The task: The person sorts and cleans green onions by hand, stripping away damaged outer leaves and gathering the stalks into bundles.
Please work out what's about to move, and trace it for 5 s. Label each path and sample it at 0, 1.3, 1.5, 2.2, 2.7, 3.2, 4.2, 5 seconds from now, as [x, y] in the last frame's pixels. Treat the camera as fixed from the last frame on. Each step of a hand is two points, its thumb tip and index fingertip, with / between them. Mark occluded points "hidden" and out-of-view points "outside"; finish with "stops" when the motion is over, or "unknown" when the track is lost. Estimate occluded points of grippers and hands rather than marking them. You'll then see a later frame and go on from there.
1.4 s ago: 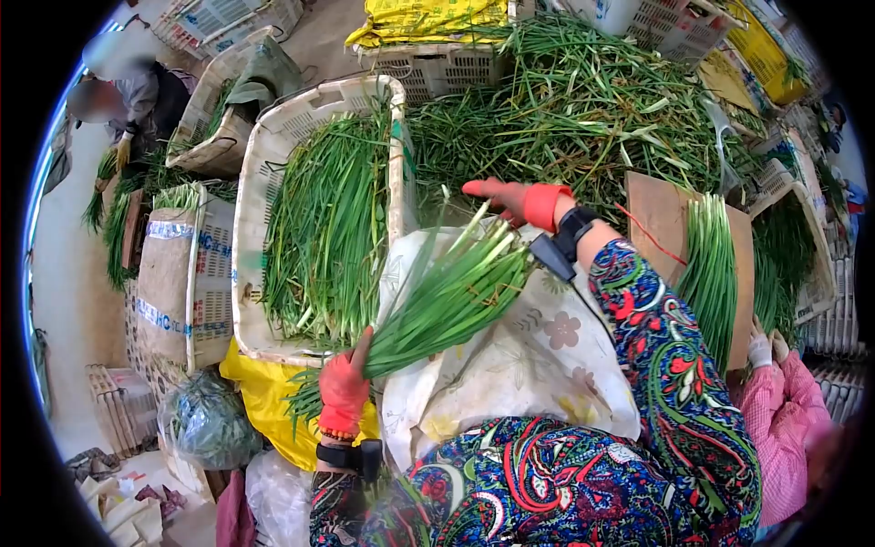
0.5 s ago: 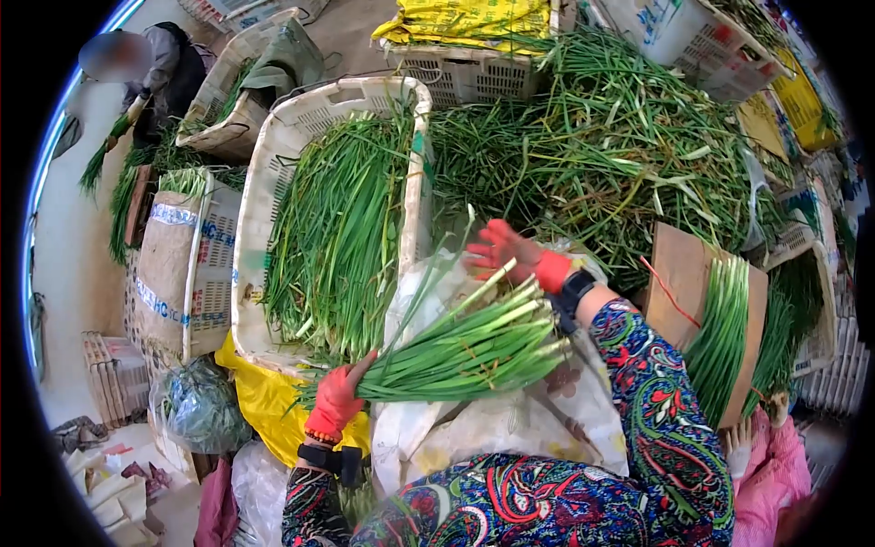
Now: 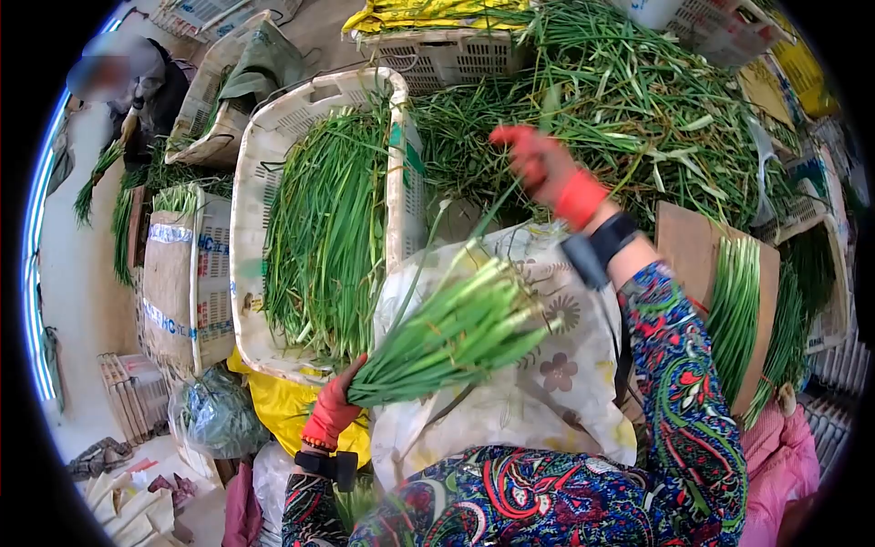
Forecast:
bunch of green onions: [444, 335] [423, 315] [426, 312] [416, 317] [413, 320] [422, 329] [417, 333] [407, 327]
left hand: [369, 394]/[363, 356] [383, 418]/[375, 389] [384, 409]/[378, 380] [383, 419]/[379, 385] [386, 413]/[365, 377] [385, 434]/[382, 418] [387, 431]/[384, 415] [385, 439]/[383, 427]
right hand: [518, 142]/[497, 136] outside outside [547, 193]/[537, 197] [439, 315]/[454, 332] [546, 190]/[530, 214] [464, 276]/[471, 266] [464, 291]/[462, 296]

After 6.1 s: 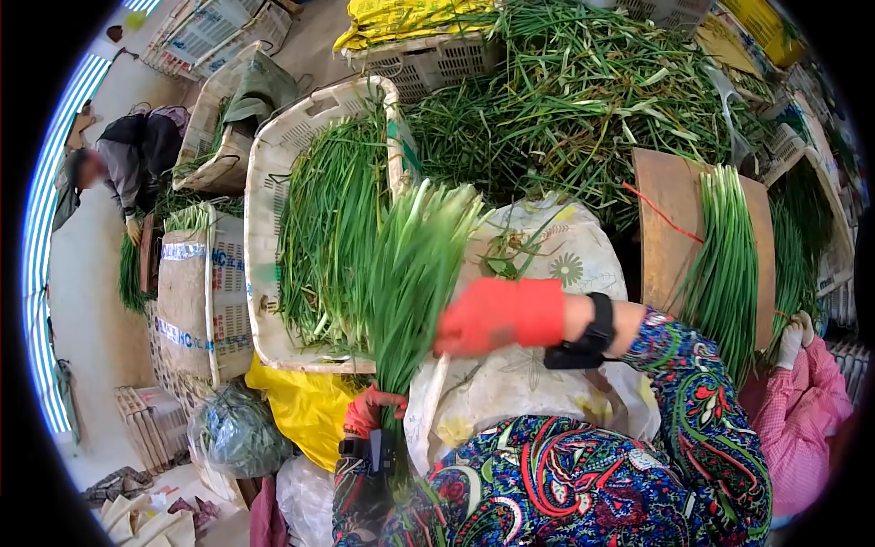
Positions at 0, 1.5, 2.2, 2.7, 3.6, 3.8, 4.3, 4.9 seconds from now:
bunch of green onions: [414, 284] [424, 287] [422, 287] [430, 292] [435, 279] stops
left hand: [404, 407]/[403, 402] [408, 394]/[401, 367] [405, 393]/[395, 367] [403, 387]/[395, 363] [406, 383]/[400, 361] stops
right hand: [443, 349]/[453, 341] [466, 244]/[462, 251] [471, 226]/[467, 194] [470, 237]/[470, 236] [529, 217]/[516, 223] [516, 183]/[497, 193] [491, 251]/[494, 253] [487, 224]/[481, 220]

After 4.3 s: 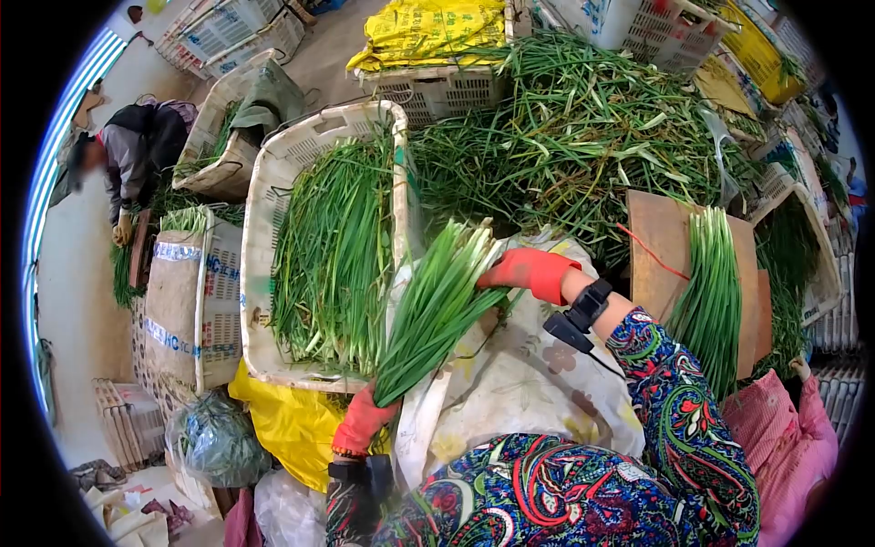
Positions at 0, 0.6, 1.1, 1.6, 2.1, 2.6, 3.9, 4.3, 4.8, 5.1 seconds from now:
bunch of green onions: [436, 309] [432, 307] [432, 309] [433, 304] [488, 325] [497, 334] [435, 354] [418, 356] [449, 351] [447, 350]
left hand: [402, 402]/[392, 379] [401, 405]/[395, 379] [401, 405]/[395, 383] [402, 406]/[397, 385] [417, 428]/[438, 389] [442, 360]/[462, 335] [409, 435]/[453, 406] [394, 426]/[442, 402] [417, 437]/[460, 405] [418, 442]/[458, 408]
right hand: [491, 283]/[492, 284] [489, 258]/[483, 253] [467, 278]/[469, 257] [595, 197]/[579, 197] [509, 258]/[472, 257] [505, 257]/[455, 251] [460, 261]/[484, 293] [486, 253]/[494, 283] [482, 251]/[463, 251] [512, 152]/[497, 176]

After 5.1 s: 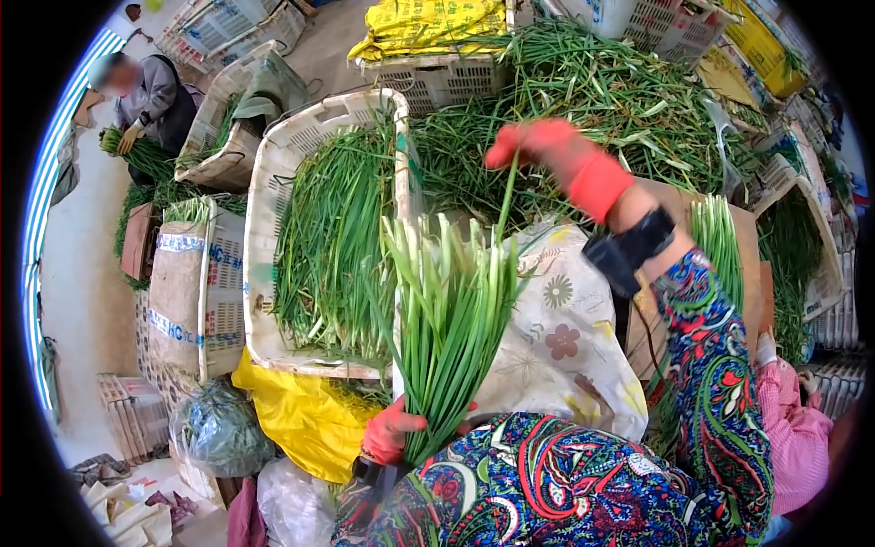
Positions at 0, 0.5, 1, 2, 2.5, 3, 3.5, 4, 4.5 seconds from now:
left hand: [419, 423]/[459, 390] [429, 415]/[450, 382] [437, 417]/[454, 388] [434, 414]/[454, 387] [436, 411]/[450, 381] [436, 413]/[450, 382] [440, 414]/[453, 385] [439, 415]/[453, 384] [432, 412]/[452, 384]
right hand: [512, 133]/[498, 156] [503, 187]/[496, 195] [466, 266]/[476, 250] [506, 190]/[500, 189] [487, 244]/[499, 247] [501, 256]/[503, 255] [559, 111]/[560, 110] [516, 191]/[507, 200] [535, 170]/[521, 145]

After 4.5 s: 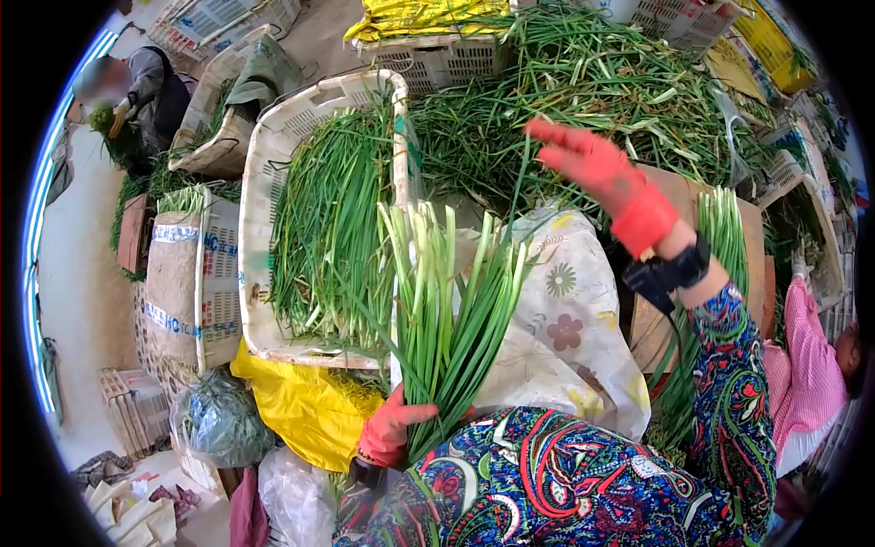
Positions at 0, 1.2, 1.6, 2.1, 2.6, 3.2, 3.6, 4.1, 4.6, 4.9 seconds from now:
bunch of green onions: [446, 323] [440, 351] [449, 343] [454, 329] [447, 335] [451, 330] [443, 331] [455, 329] [457, 331] [467, 328]
left hand: [432, 410]/[453, 379] [414, 397]/[459, 392] [428, 409]/[456, 388] [429, 400]/[454, 384] [427, 393]/[457, 383] [415, 392]/[456, 384] [430, 402]/[447, 374] [442, 407]/[452, 375] [447, 400]/[451, 372] [446, 416]/[447, 381]
right hand: [543, 157]/[527, 129] [445, 365]/[412, 367] [421, 275]/[403, 270] [584, 36]/[595, 21] [455, 289]/[473, 306] [546, 118]/[544, 76] [439, 342]/[445, 331] [513, 171]/[494, 198] [472, 284]/[460, 260] [539, 137]/[534, 122]

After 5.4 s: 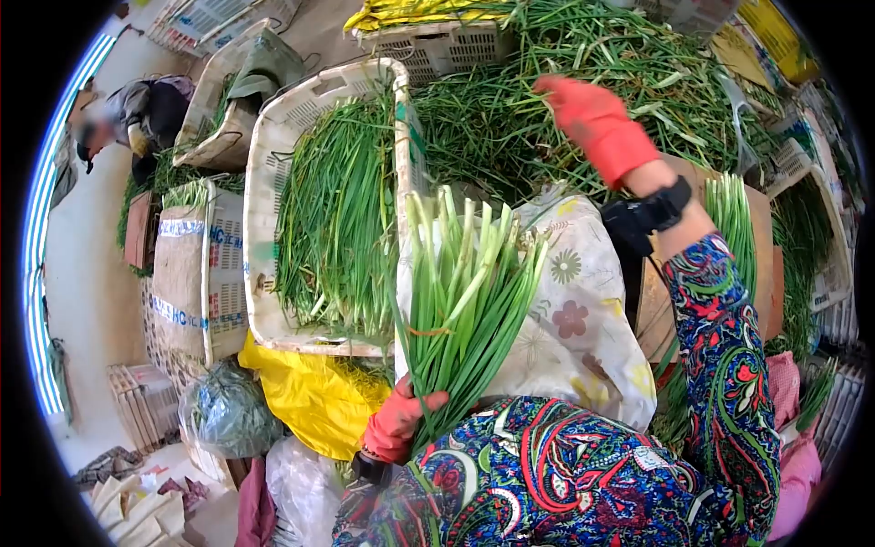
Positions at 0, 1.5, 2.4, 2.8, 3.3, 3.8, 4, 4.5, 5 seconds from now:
bunch of green onions: [465, 309] [476, 298] [352, 150] [369, 246] [364, 252] [383, 261] [385, 257] [389, 263] [384, 265]
loose green onion leaf: hidden hidden hidden [360, 359] [325, 381] hidden hidden hidden hidden
left hand: [443, 399]/[452, 367] [463, 390]/[445, 332] [304, 309]/[370, 288] [399, 349]/[400, 315] [378, 332]/[392, 319] [385, 311]/[416, 295] [392, 308]/[423, 293] [402, 316]/[429, 305] [409, 322]/[427, 319]
right hand: [554, 105]/[537, 83] [468, 202]/[471, 144] [295, 320]/[258, 319] [394, 390]/[383, 391] [346, 283]/[362, 345] [452, 171]/[466, 161] [393, 282]/[426, 299] [405, 293]/[420, 310] [411, 315]/[432, 330]

